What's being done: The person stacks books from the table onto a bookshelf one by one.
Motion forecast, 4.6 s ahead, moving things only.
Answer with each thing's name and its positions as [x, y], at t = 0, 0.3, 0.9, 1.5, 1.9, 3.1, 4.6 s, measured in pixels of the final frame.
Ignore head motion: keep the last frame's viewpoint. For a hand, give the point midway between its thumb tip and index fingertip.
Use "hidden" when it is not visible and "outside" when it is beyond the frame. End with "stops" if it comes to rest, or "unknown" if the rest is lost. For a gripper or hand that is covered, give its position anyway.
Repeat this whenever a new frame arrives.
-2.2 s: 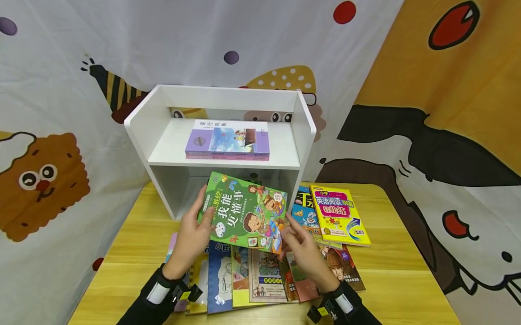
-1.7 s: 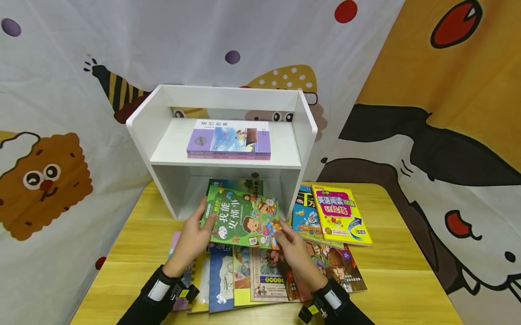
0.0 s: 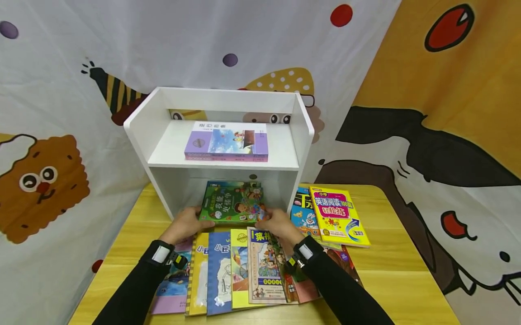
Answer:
blue Diary of a Wimpy Kid book: [220, 272] [220, 272] [220, 272] [220, 272] [220, 272] [221, 273] [223, 244]
left hand: [211, 218] [210, 221] [205, 217] [201, 215] [213, 220] [223, 234] [210, 205]
right hand: [262, 221] [260, 217] [259, 213] [261, 216] [260, 222] [240, 263] [256, 241]

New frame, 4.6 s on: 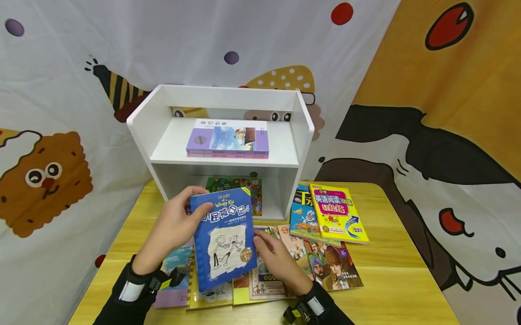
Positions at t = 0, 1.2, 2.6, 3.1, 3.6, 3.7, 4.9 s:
blue Diary of a Wimpy Kid book: [224, 238] [246, 231] [228, 191] [224, 161] [226, 157] [226, 154] [228, 134]
left hand: [211, 201] [226, 204] [188, 182] [187, 157] [192, 162] [193, 160] [195, 149]
right hand: [256, 237] [272, 225] [275, 203] [273, 167] [272, 167] [271, 166] [265, 148]

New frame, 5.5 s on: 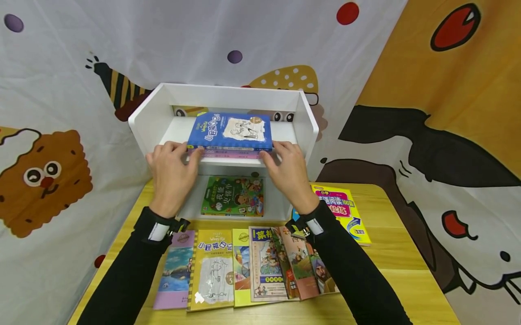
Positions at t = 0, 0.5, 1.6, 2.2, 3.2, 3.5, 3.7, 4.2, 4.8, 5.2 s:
yellow and pink English reading book: [341, 214] [341, 214] [341, 214] [338, 214] [338, 212] [341, 203] [349, 192] [343, 197] [274, 243] [269, 246]
left hand: [198, 147] [191, 151] [224, 225] [224, 240] [225, 239] [226, 237] [227, 235] [227, 224] [243, 215] [239, 214]
right hand: [268, 146] [272, 148] [295, 221] [358, 219] [361, 216] [368, 208] [376, 203] [370, 202] [302, 227] [297, 221]

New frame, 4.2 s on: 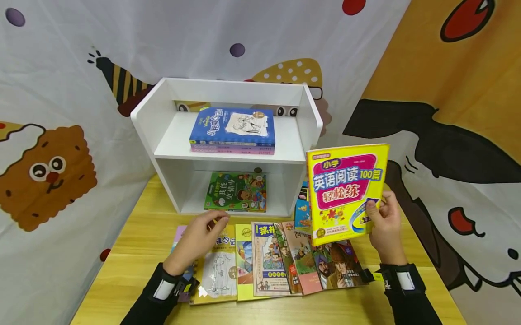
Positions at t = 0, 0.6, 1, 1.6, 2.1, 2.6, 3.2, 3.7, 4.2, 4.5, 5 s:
yellow and pink English reading book: [347, 193] [276, 240] [271, 242] [258, 212] [254, 213] [246, 213] [239, 206] [238, 209] [239, 209] [239, 207] [238, 202]
left hand: [230, 220] [245, 211] [241, 210] [220, 197] [216, 202] [212, 205] [213, 200] [218, 216] [218, 222] [218, 218] [220, 214]
right hand: [374, 198] [305, 223] [300, 218] [309, 211] [297, 216] [286, 213] [273, 205] [266, 215] [262, 223] [263, 219] [262, 216]

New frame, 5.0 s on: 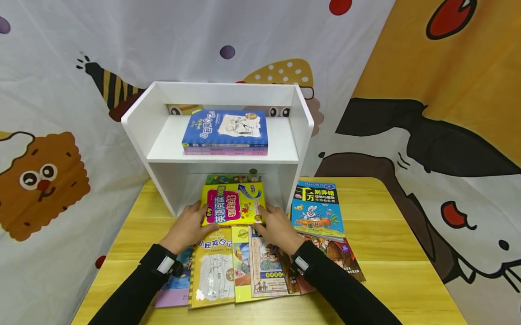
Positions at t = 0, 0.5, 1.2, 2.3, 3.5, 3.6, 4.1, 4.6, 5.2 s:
yellow and pink English reading book: [233, 203] [233, 197] [232, 193] [233, 191] [232, 188] [239, 188] stops
left hand: [215, 216] [217, 211] [215, 206] [212, 204] [214, 207] [214, 210] [218, 235] [206, 241] [204, 251]
right hand: [258, 216] [257, 211] [256, 207] [259, 204] [264, 207] [265, 211] [275, 237] [275, 246] [259, 254]

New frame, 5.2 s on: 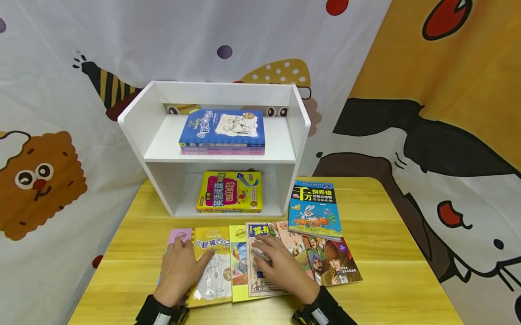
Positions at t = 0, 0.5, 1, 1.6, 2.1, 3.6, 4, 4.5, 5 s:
yellow Diary of a Wimpy Kid book: [212, 265] [212, 265] [210, 261] [215, 233] [226, 230] [234, 216] [224, 198] [224, 198] [220, 161]
left hand: [202, 250] [205, 247] [203, 236] [201, 219] [211, 220] [201, 208] [187, 199] [186, 200] [182, 164]
right hand: [256, 254] [245, 263] [247, 262] [250, 241] [256, 236] [287, 208] [280, 212] [271, 209] [272, 170]

